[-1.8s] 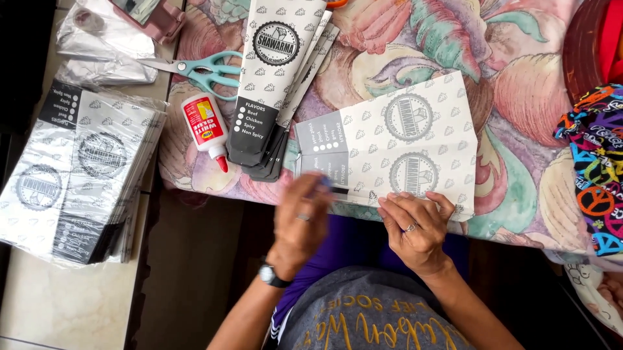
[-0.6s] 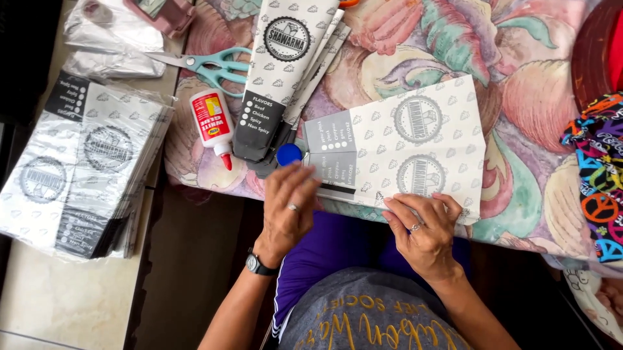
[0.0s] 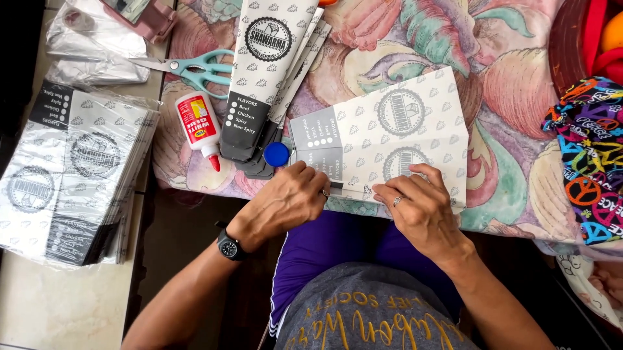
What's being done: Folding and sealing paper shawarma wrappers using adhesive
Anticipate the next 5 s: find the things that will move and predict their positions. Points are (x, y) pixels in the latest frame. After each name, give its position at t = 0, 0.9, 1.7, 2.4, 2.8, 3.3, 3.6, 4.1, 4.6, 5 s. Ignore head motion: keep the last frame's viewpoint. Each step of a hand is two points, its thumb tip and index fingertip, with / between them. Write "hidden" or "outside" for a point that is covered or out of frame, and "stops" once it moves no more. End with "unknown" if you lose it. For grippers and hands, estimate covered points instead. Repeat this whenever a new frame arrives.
blue bottle cap: (276, 155) (276, 155) (276, 155) (276, 155) (276, 155) (276, 155) (276, 155) (276, 155) (276, 155) (301, 147)
printed paper shawarma wrapper: (382, 144) (380, 142) (380, 151) (384, 161) (384, 163) (385, 164) (384, 165) (382, 167) (392, 167) (389, 168)
left hand: (309, 187)/(308, 197) (361, 209)/(357, 186) (365, 200)/(356, 176) (329, 180)/(337, 172) (324, 170)/(329, 167) (322, 168)/(329, 170) (331, 168)/(338, 170) (344, 184)/(356, 175) (359, 210)/(367, 185) (361, 214)/(360, 192)
right hand: (376, 193)/(379, 191) (370, 179)/(372, 180) (396, 85)/(393, 98) (372, 178)/(372, 180) (400, 189)/(395, 190) (432, 192)/(427, 197) (431, 192)/(426, 195) (428, 199)/(415, 191) (318, 177)/(319, 166) (301, 162)/(290, 154)

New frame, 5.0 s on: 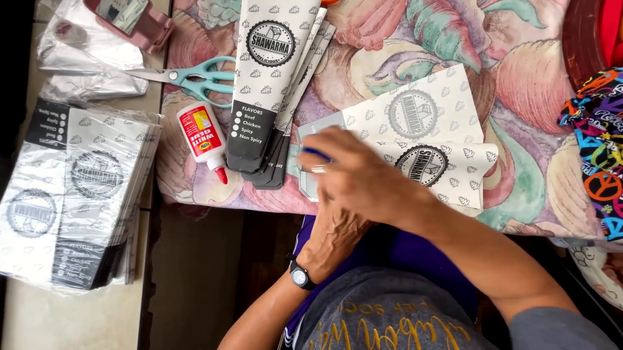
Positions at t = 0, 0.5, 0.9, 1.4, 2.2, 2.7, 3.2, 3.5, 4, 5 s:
blue bottle cap: (314, 155) (315, 148) (455, 145) (314, 148) (469, 203) (336, 150) (491, 137) (514, 155) stops
printed paper shawarma wrapper: (403, 169) (407, 167) (396, 167) (397, 168) (397, 166) (396, 167) (399, 167) (400, 170) (305, 62) (274, 84)
left hand: (376, 218)/(374, 196) (376, 222)/(390, 190) (379, 212)/(397, 184) (377, 213)/(396, 185) (382, 210)/(397, 184) (375, 224)/(395, 187) (395, 230)/(399, 180) (356, 183)/(401, 177) (253, 87)/(257, 81) (335, 185)/(308, 148)
right hand: (315, 171)/(303, 162) (314, 155)/(307, 145) (444, 158)/(439, 143) (315, 155)/(310, 146) (461, 216)/(460, 198) (329, 161)/(321, 150) (475, 146)/(481, 129) (504, 158)/(516, 144) (503, 157)/(516, 143) (441, 214)/(453, 197)

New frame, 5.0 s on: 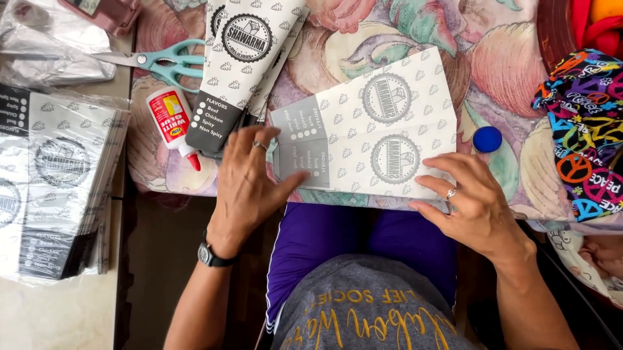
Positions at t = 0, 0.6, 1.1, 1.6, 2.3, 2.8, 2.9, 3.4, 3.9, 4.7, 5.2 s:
left hand: (306, 171)/(276, 132) (302, 190)/(284, 150) (309, 188)/(290, 156) (312, 186)/(305, 170) (311, 180)/(305, 170) (311, 180)/(302, 176) (311, 181)/(302, 177) (313, 176)/(303, 176) (293, 181)/(288, 179) (296, 170)/(284, 176) (292, 170)/(271, 167)
right hand: (412, 198)/(423, 181) (417, 193)/(420, 183) (421, 188)/(418, 181) (422, 188)/(418, 184) (413, 197)/(418, 184) (410, 184)/(411, 183) (408, 185)/(409, 182) (347, 188)/(348, 186) (348, 183)/(348, 185) (347, 174)/(350, 179) (349, 176)/(344, 174)

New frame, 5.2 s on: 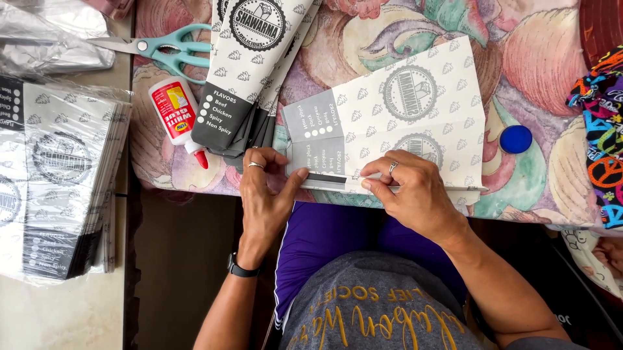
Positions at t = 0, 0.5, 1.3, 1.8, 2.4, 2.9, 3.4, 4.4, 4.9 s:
blue bottle cap: (515, 139) (515, 139) (515, 139) (515, 139) (515, 139) (515, 139) (515, 139) (517, 139) (413, 193)
left hand: (306, 171)/(284, 167) (308, 200)/(326, 176) (324, 202)/(354, 180) (318, 205)/(366, 181) (325, 194)/(392, 186) (332, 194)/(395, 186) (332, 196)/(396, 184) (321, 192)/(399, 184) (331, 191)/(398, 185)
right hand: (367, 178)/(362, 177) (373, 182)/(372, 184) (382, 182)/(385, 182) (410, 183)/(411, 185) (410, 183)/(421, 186) (425, 188)/(433, 185) (441, 191)/(455, 191) (501, 156)/(515, 147) (412, 204)/(422, 196)

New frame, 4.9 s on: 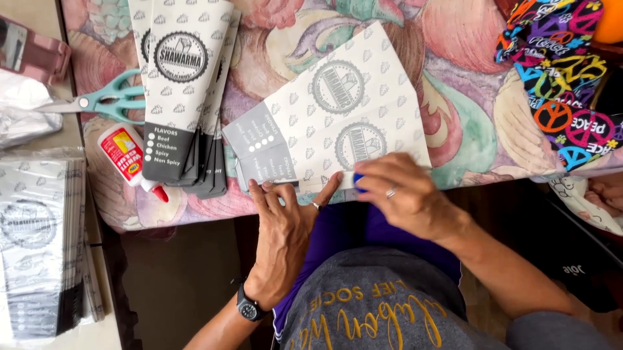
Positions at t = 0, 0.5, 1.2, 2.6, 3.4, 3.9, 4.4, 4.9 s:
blue bottle cap: (360, 181) (362, 178) (392, 170) (302, 186) (243, 179) (217, 166) stops
left hand: (283, 197)/(341, 176) (285, 198)/(340, 176) (282, 196)/(342, 173) (326, 195)/(314, 184) (261, 187)/(252, 182) (252, 193)/(260, 182) (254, 193)/(255, 202) (308, 207)/(312, 193)
right hand: (361, 192)/(365, 181) (362, 188)/(365, 178) (379, 184)/(383, 174) (340, 194)/(336, 181) (342, 190)/(335, 181) (338, 194)/(335, 178) (335, 177)/(338, 175) (334, 173)/(335, 176)

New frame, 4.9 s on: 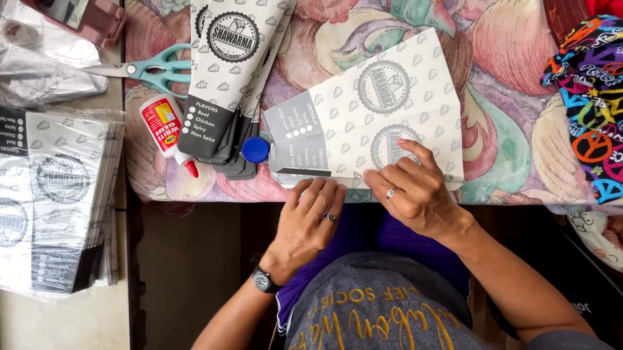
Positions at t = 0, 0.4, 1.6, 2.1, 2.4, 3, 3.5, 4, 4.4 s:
printed paper shawarma wrapper: (368, 122) (368, 113) (371, 141) (374, 143) (369, 142) (372, 145) stops
left hand: (338, 202)/(345, 188) (350, 198)/(347, 182) (357, 188)/(349, 167) (312, 166)/(317, 161) (314, 165)/(315, 159) (302, 161)/(316, 155) (314, 160)/(324, 159) (331, 171)/(348, 159) (374, 202)/(374, 157)
right hand: (368, 172)/(368, 175) (363, 161)/(364, 165) (362, 161)/(362, 162) (364, 167)/(363, 172) (377, 164)/(370, 167) (429, 168)/(428, 171) (430, 170)/(425, 172) (433, 176)/(413, 172) (404, 190)/(410, 171)

